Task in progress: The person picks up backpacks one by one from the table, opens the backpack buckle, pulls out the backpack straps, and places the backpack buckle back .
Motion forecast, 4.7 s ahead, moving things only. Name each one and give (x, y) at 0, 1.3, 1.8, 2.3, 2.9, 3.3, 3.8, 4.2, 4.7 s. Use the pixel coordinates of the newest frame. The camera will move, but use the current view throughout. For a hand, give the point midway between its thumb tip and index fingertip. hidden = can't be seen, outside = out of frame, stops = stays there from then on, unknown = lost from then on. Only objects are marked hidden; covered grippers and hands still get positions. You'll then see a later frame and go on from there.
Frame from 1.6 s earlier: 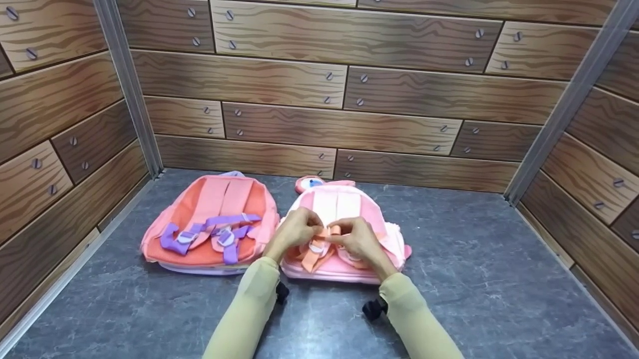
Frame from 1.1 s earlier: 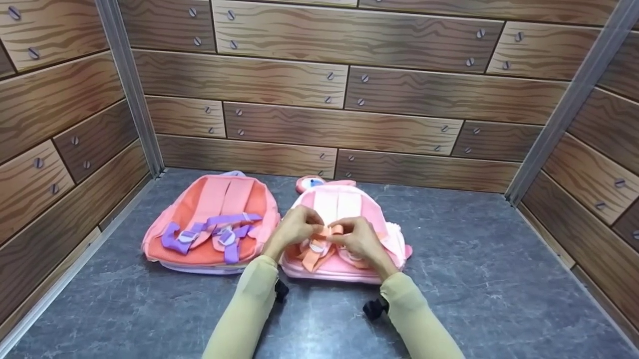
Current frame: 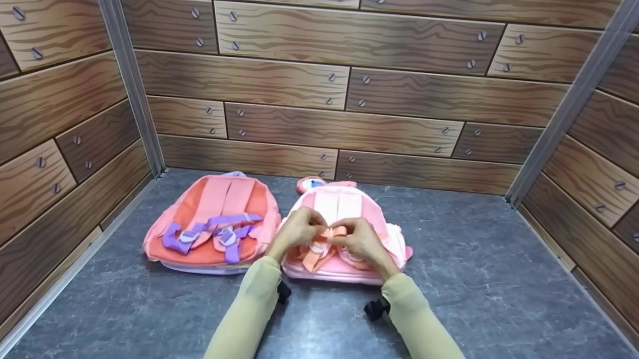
orange strap of the light pink backpack: (332, 233) (332, 233) (333, 233) (334, 233) (337, 231) (337, 230) (339, 230) (341, 232) (346, 235)
right hand: (337, 238) (337, 238) (337, 238) (337, 239) (340, 235) (342, 234) (348, 231) (357, 220) (375, 218)

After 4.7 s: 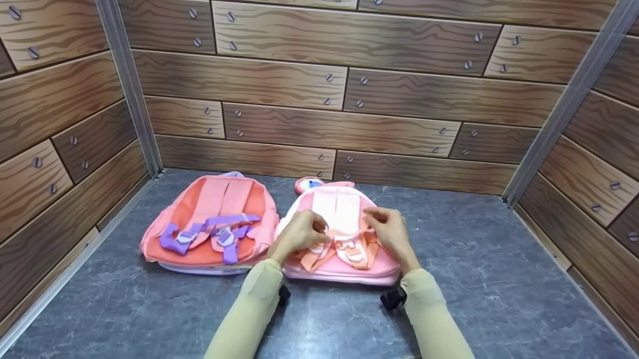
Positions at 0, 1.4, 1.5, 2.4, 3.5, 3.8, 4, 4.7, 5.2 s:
orange strap of the light pink backpack: (344, 235) (334, 236) (333, 236) (331, 234) (333, 231) (333, 230) (335, 230) stops
right hand: (373, 218) (345, 235) (342, 236) (340, 234) (345, 230) (346, 228) (347, 227) (351, 227) (353, 227)

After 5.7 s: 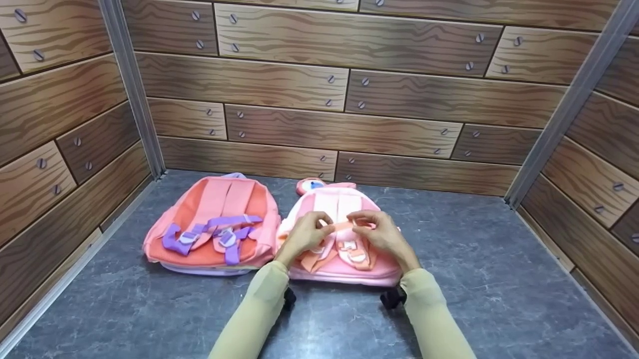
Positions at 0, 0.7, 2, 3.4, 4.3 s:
orange strap of the light pink backpack: (341, 226) (344, 225) (347, 228) (353, 231) (355, 236)
left hand: (343, 231) (342, 231) (343, 233) (345, 234) (345, 245)
right hand: (359, 227) (365, 225) (369, 228) (379, 223) (378, 234)

